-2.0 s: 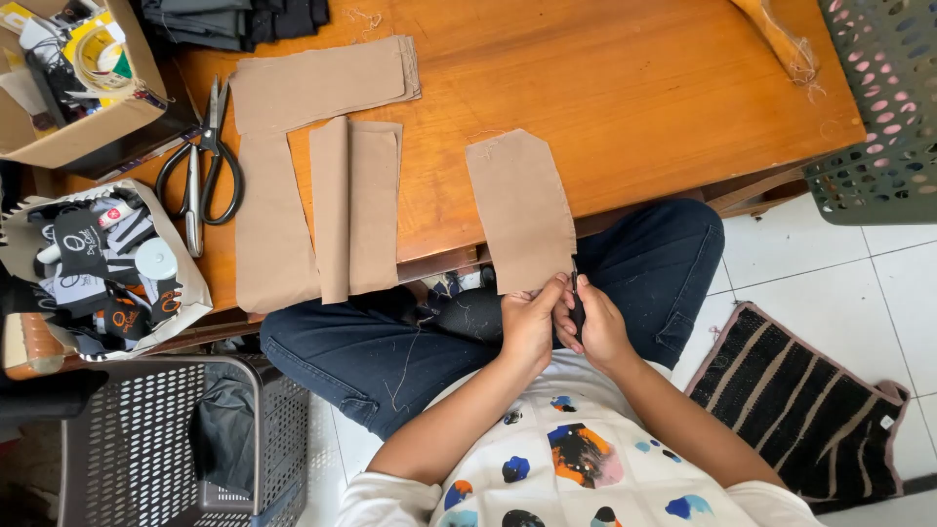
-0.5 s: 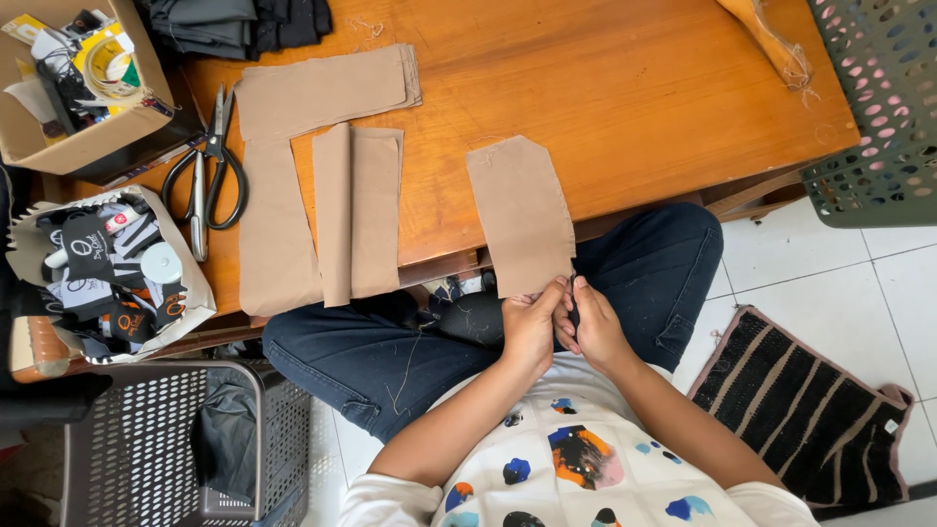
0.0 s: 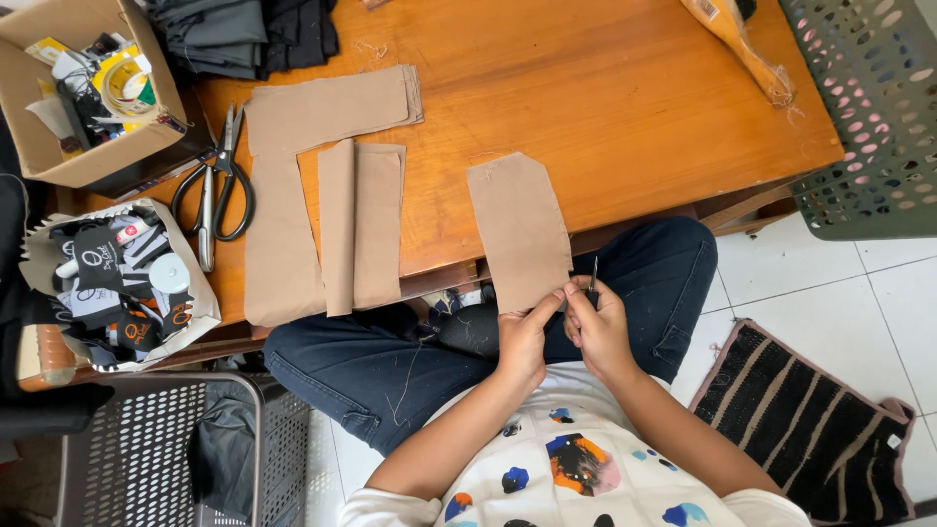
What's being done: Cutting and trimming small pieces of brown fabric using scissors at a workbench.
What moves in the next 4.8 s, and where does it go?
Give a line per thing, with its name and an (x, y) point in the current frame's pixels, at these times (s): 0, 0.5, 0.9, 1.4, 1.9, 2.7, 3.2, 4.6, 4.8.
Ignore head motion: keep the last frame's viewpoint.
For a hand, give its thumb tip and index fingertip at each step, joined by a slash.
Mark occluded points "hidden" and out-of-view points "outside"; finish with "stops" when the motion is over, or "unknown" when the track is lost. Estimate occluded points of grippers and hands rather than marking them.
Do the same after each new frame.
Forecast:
small brown fabric piece with clipped corners: (520, 233) (532, 264) (518, 297) (507, 305) (513, 307) (515, 310) stops
small black thread snips: (591, 290) (595, 304) (600, 326) (584, 355) (583, 360) stops
left hand: (566, 293)/(553, 273) (494, 280)/(528, 275) (506, 291)/(517, 283) (542, 321)/(511, 278) (545, 331)/(517, 282) (550, 329)/(519, 284) (548, 333)/(520, 287) (549, 332)/(526, 292) (551, 332)/(528, 294)
right hand: (571, 285)/(566, 286) (578, 315)/(575, 310) (579, 337)/(574, 328) (587, 336)/(561, 356) (582, 329)/(572, 366) stops

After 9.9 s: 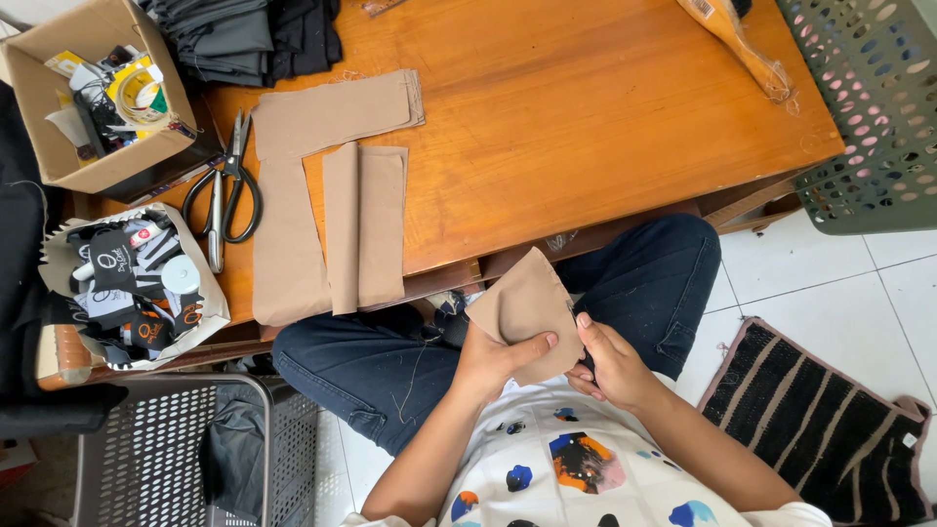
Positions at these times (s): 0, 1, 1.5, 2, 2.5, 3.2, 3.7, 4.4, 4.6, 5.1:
small brown fabric piece with clipped corners: (530, 312) (532, 317) (532, 317) (535, 319) (535, 320) (538, 323) stops
small black thread snips: (586, 353) (587, 354) (587, 353) (591, 360) (591, 359) (590, 347) (580, 306) (588, 337) (587, 337) (578, 304)
left hand: (564, 338)/(539, 291) (565, 343)/(545, 298) (563, 344)/(543, 298) (564, 344)/(537, 292) (567, 349)/(545, 295) (569, 352)/(551, 305) (568, 353)/(551, 304) (576, 354)/(555, 305) stops

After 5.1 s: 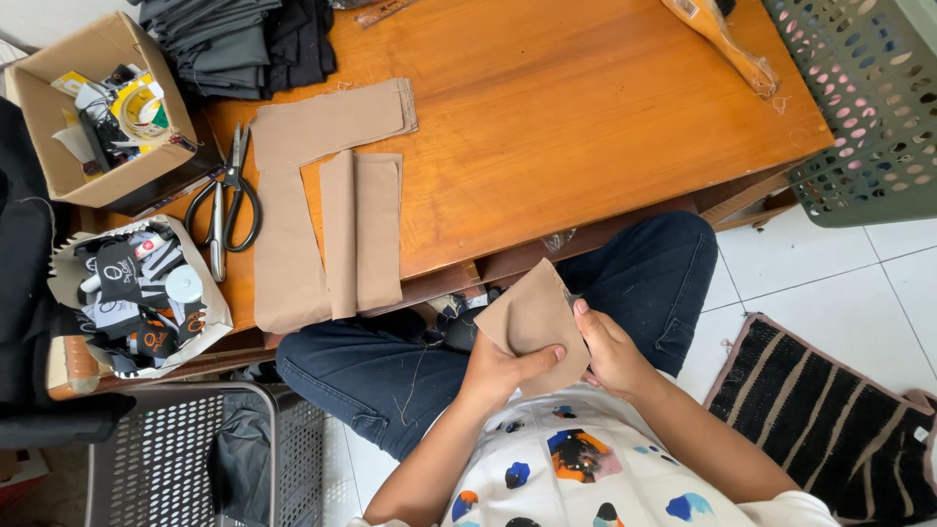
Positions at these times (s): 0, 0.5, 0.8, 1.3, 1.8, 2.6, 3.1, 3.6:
small black thread snips: (572, 302) (584, 335) stops
left hand: (566, 350)/(550, 307) (567, 351)/(551, 307) (571, 353)/(552, 308) (568, 353)/(552, 309) (572, 356)/(555, 308) (574, 364)/(559, 316) stops
right hand: (583, 307)/(570, 351) (585, 305)/(572, 349) (581, 306)/(572, 350) (583, 307)/(568, 349) (585, 309)/(579, 348) (583, 303)/(578, 349) (585, 305)/(578, 352) (589, 302)/(588, 347)

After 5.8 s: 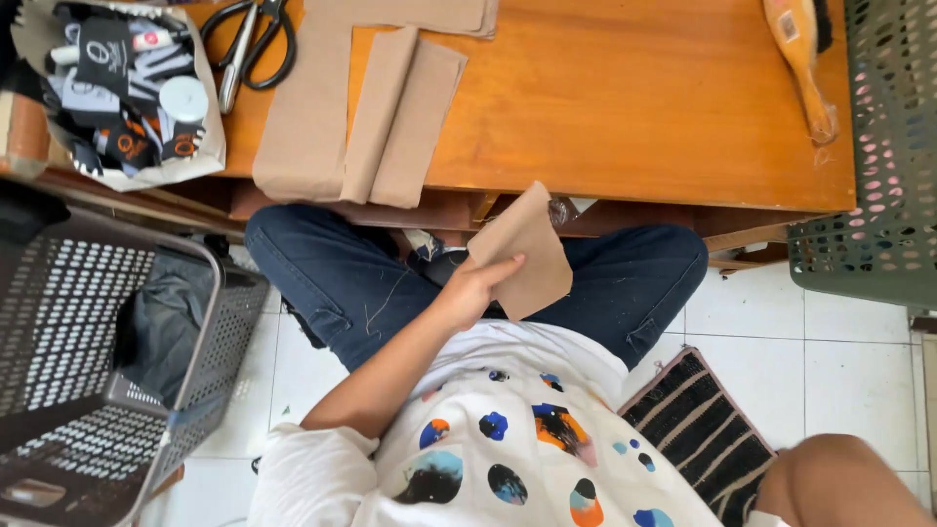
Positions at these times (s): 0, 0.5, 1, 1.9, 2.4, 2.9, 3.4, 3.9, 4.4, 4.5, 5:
small brown fabric piece with clipped corners: (526, 255) (526, 285) (522, 291) (550, 305) (555, 309) (559, 313) (556, 307) (562, 299) (569, 309) stops
small black thread snips: hidden hidden hidden (646, 316) (657, 305) (661, 295) (630, 322) (614, 340) (624, 313) stops
left hand: (520, 256)/(524, 238) (521, 292)/(537, 272) (517, 320)/(549, 289) (554, 343)/(570, 286) (558, 350)/(575, 288) (562, 357)/(583, 298) (557, 353)/(579, 305) (570, 362)/(591, 313) (576, 356)/(598, 317) (576, 354)/(597, 317) (575, 345)/(595, 315)

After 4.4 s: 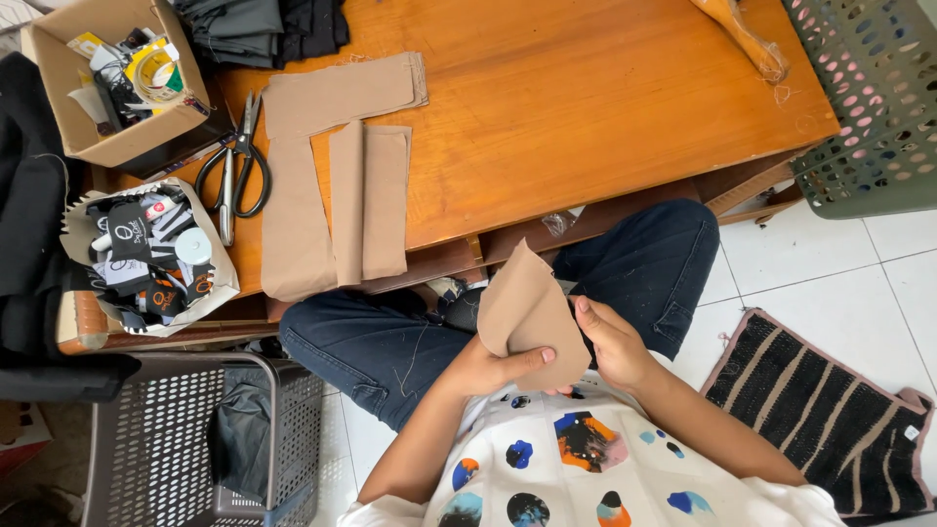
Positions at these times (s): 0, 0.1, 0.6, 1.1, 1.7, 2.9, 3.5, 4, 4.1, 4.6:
small black thread snips: (574, 309) (575, 309) (575, 306) (584, 318) (591, 313) (597, 319) (581, 330) (579, 342) (581, 349) (571, 313)
left hand: (552, 361)/(561, 317) (552, 358)/(561, 317) (548, 350)/(560, 315) (543, 340)/(557, 314) (524, 332)/(525, 291) (507, 304)/(511, 279) (530, 310)/(512, 272) (524, 309)/(503, 271) (528, 314)/(502, 260) (532, 311)/(511, 276)
right hand: (577, 303)/(536, 326) (575, 305)/(533, 322) (576, 300)/(533, 327) (593, 289)/(552, 313) (567, 318)/(569, 324) (602, 304)/(573, 303) (585, 303)/(548, 314) (577, 310)/(538, 323) stops

